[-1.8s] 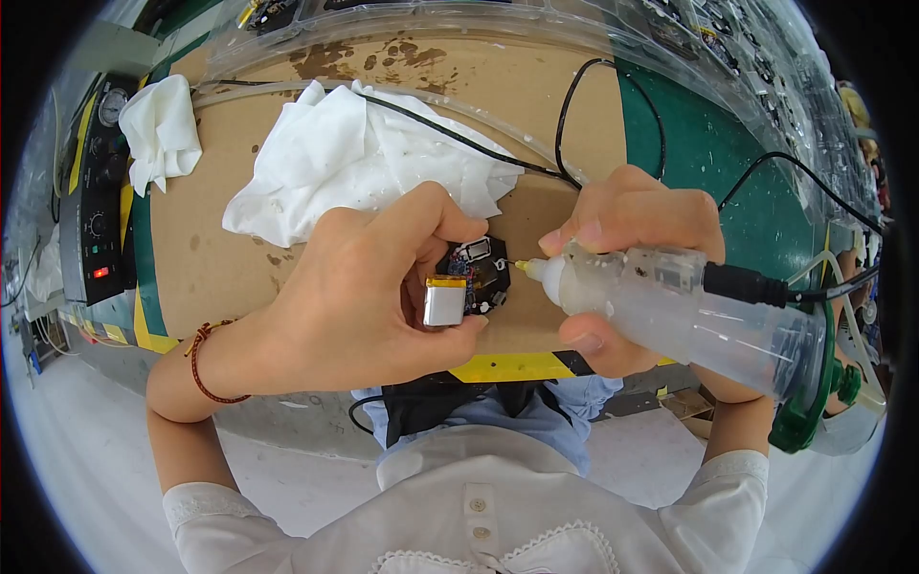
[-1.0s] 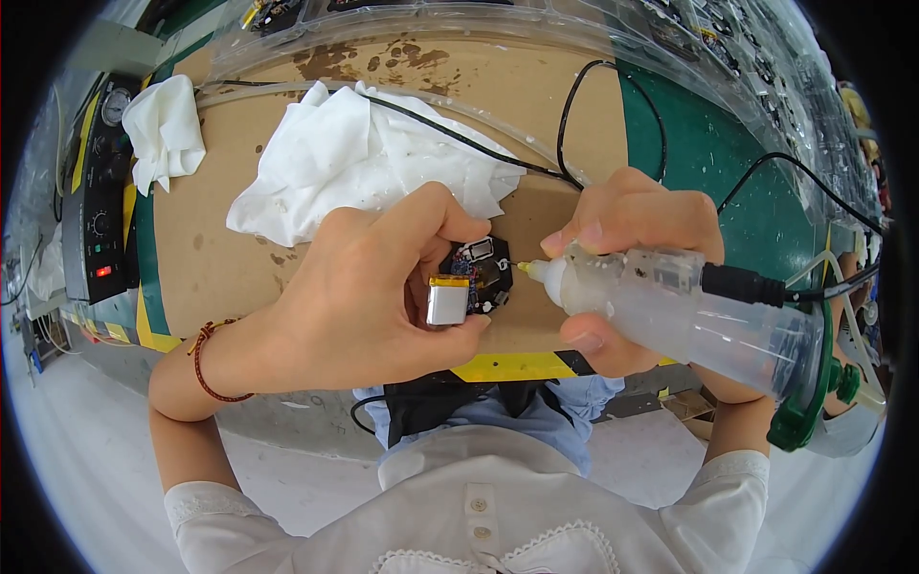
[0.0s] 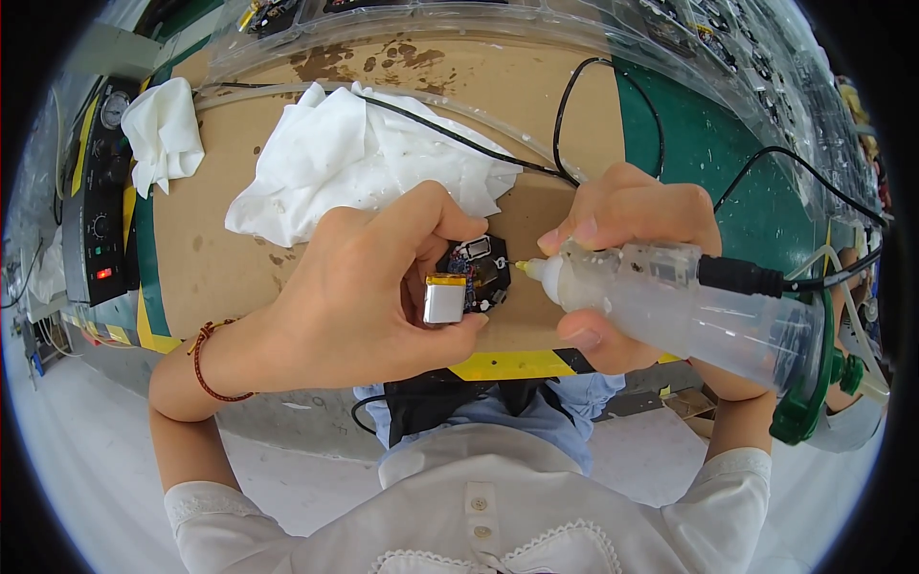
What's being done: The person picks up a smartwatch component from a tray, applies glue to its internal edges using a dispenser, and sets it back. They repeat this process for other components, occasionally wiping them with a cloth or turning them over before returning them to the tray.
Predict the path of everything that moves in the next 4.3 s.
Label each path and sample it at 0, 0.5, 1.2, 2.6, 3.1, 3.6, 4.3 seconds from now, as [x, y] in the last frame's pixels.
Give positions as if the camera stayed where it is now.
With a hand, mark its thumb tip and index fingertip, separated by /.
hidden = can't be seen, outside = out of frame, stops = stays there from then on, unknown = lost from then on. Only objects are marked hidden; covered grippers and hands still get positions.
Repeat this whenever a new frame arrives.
glue dispenser syringe with green cap: [682, 307] [682, 298] [694, 207] [649, 209] [651, 203] [664, 225] [615, 254]
black smartwatch component with battery: [471, 276] [471, 277] [411, 165] outside outside hidden hidden
black smartwatch component with battery: hidden hidden outside outside [457, 152] [499, 275] [474, 264]
right hand: [534, 345]/[589, 227] [545, 339]/[590, 221] [593, 181]/[649, 114] [547, 191]/[586, 128] [550, 188]/[584, 121] [549, 205]/[591, 120] [529, 254]/[557, 179]

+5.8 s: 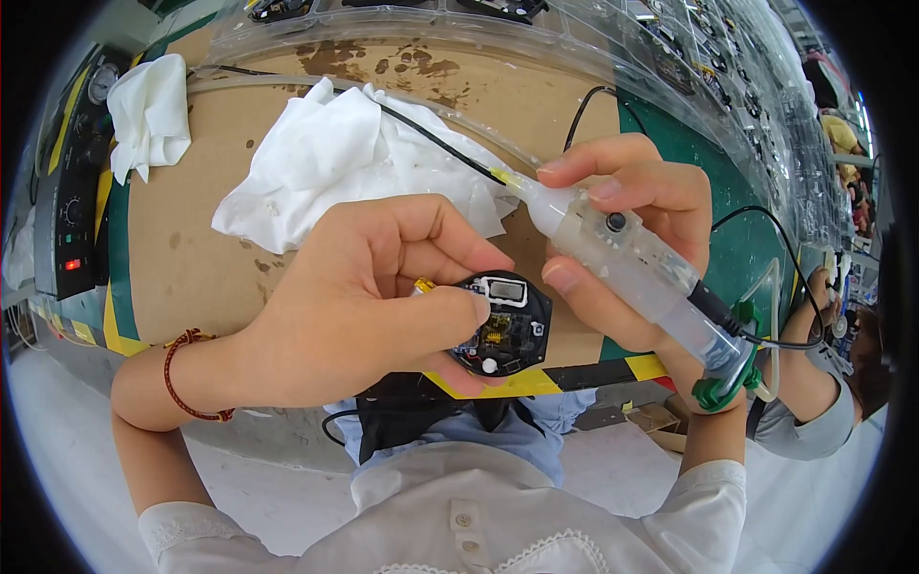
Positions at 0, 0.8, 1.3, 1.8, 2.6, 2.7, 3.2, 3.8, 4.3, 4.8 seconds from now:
glue dispenser syringe with green cap: [635, 276] [639, 271] [640, 271] [638, 272] [638, 272] [638, 274] [634, 267] [639, 265] [635, 254] [622, 247]
black smartwatch component with battery: [500, 323] [490, 324] [483, 330] [483, 337] [485, 329] [488, 329] [480, 315] [489, 314] outside outside
left hand: [472, 306]/[489, 267] [484, 308]/[517, 276] [474, 317]/[494, 296] [472, 329]/[494, 313] [475, 303]/[495, 290] [480, 307]/[500, 290] [467, 317]/[482, 293] [478, 296]/[487, 267] [381, 123]/[416, 4] outside
right hand: [548, 276]/[606, 194] [554, 277]/[611, 189] [555, 275]/[613, 188] [552, 277]/[610, 185] [552, 278]/[610, 187] [555, 282]/[612, 191] [551, 277]/[606, 185] [551, 262]/[586, 182] [548, 247]/[592, 183] [539, 235]/[572, 173]

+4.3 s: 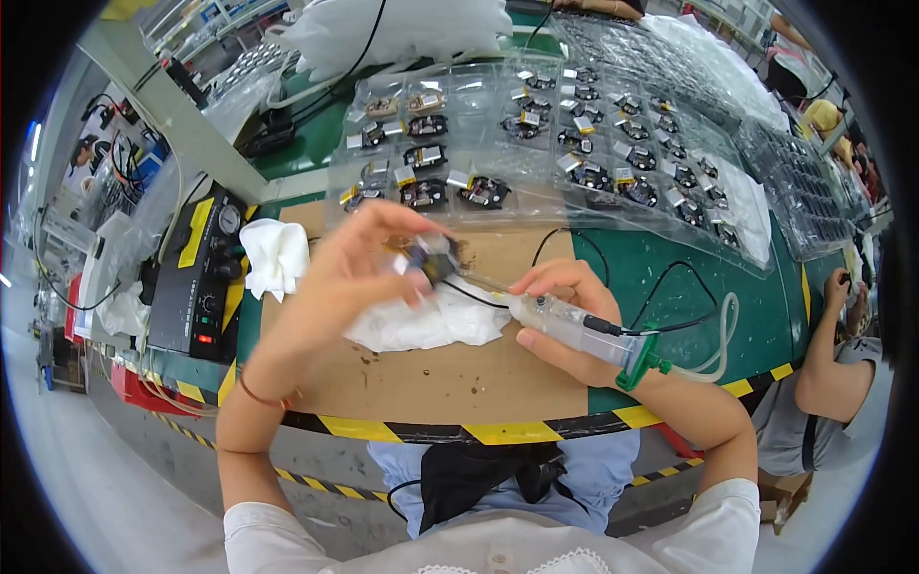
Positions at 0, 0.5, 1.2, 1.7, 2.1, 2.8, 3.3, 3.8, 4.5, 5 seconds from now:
glue dispenser syringe with green cap: [577, 329] [570, 327] [560, 327] [574, 329] [619, 318] [584, 350] [578, 351] [571, 353] [573, 331] [571, 339]
black smartwatch component with battery: [432, 258] [369, 162] stops
black smartwatch component with battery: [363, 198] [363, 198] [362, 203] [467, 321] [487, 374] [485, 375] [485, 375] [487, 381] [490, 385] [490, 388]
left hand: [423, 283]/[430, 223] [348, 168]/[346, 148] [351, 212]/[357, 197] [458, 313]/[465, 272] [471, 401]/[494, 352] [470, 397]/[490, 358] [470, 398]/[494, 358] [470, 403]/[498, 364] [465, 401]/[499, 371] [466, 404]/[499, 375]
right hand: [525, 337]/[535, 294] [518, 331]/[524, 292] [512, 336]/[516, 293] [519, 336]/[526, 293] [555, 321]/[591, 257] [546, 400]/[577, 319] [541, 401]/[567, 319] [536, 402]/[559, 323] [533, 353]/[554, 302] [535, 381]/[553, 315]

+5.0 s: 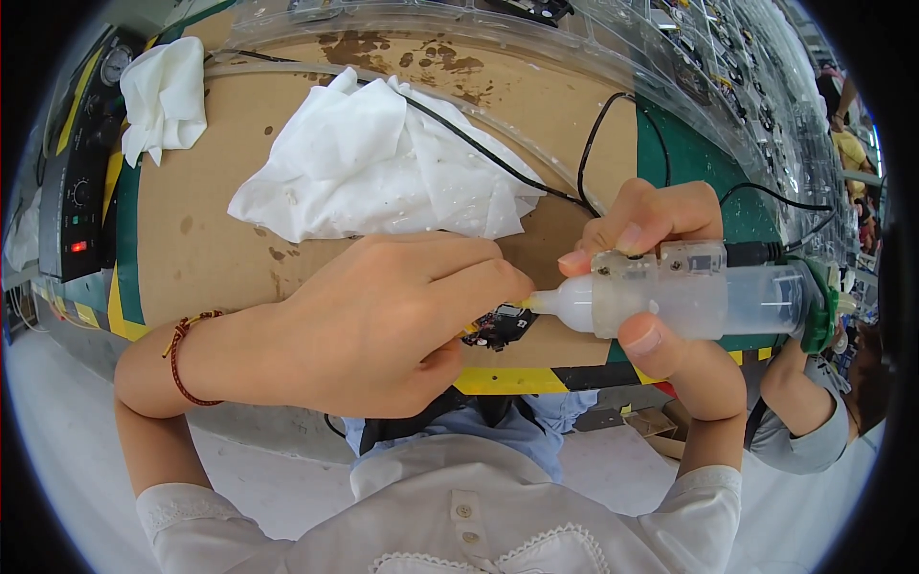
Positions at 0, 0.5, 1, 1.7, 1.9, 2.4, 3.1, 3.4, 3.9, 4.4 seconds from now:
glue dispenser syringe with green cap: [686, 298] [686, 297] [648, 261] [656, 256] [658, 255] [708, 259] [711, 272] [732, 331] [660, 413] [644, 413]
black smartwatch component with battery: [498, 321] [496, 317] [487, 309] [485, 305] [486, 306] [491, 303] [484, 301] [483, 287] [489, 295] [489, 295]
left hand: [447, 333]/[513, 298] [447, 328]/[512, 292] [451, 333]/[503, 281] [452, 330]/[502, 276] [451, 329]/[503, 277] [461, 334]/[515, 277] [452, 333]/[490, 266] [459, 327]/[482, 249] [450, 329]/[484, 262] unknown
right hand: [619, 363]/[640, 233] [585, 339]/[621, 239] [558, 287]/[583, 221] [577, 275]/[588, 220] [574, 278]/[591, 216] [660, 270]/[649, 210] [667, 276]/[656, 216] [678, 366]/[681, 252] [569, 449]/[616, 364] [550, 444]/[601, 360]

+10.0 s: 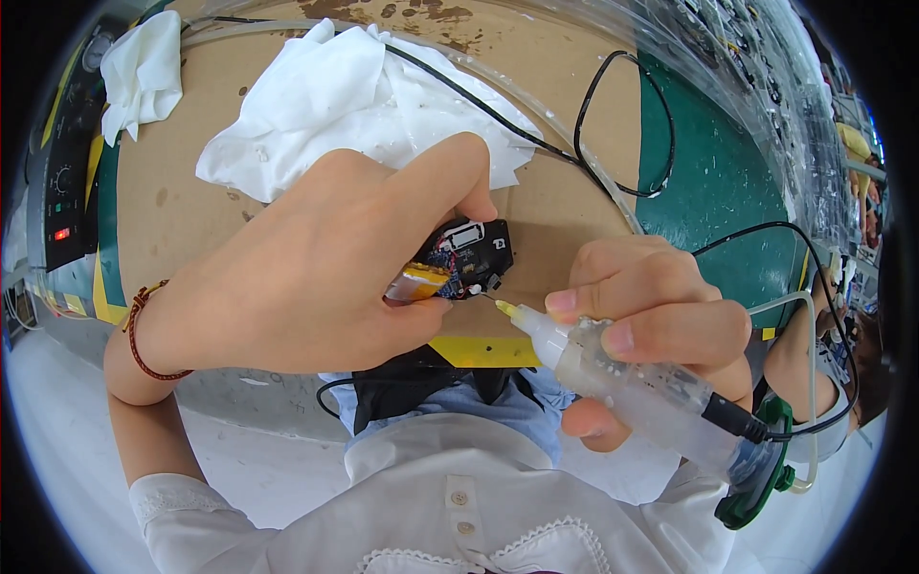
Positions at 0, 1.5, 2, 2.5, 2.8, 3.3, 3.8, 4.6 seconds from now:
glue dispenser syringe with green cap: [646, 397] [643, 400] [647, 405] [644, 404] [641, 401] [640, 404] [633, 396] [693, 213]
black smartwatch component with battery: [471, 258] [467, 258] [472, 259] [469, 260] [468, 259] [468, 259] [465, 256] outside
left hand: [426, 290]/[467, 212] [432, 293]/[463, 214] [433, 291]/[466, 212] [428, 290]/[463, 211] [427, 294]/[457, 215] [430, 293]/[461, 213] [429, 291]/[458, 214] [277, 55]/outside
right hand: [549, 446]/[620, 339] [545, 443]/[616, 342] [547, 443]/[611, 348] [544, 440]/[614, 349] [543, 438]/[616, 349] [545, 444]/[613, 350] [535, 442]/[607, 346] [605, 174]/[654, 129]

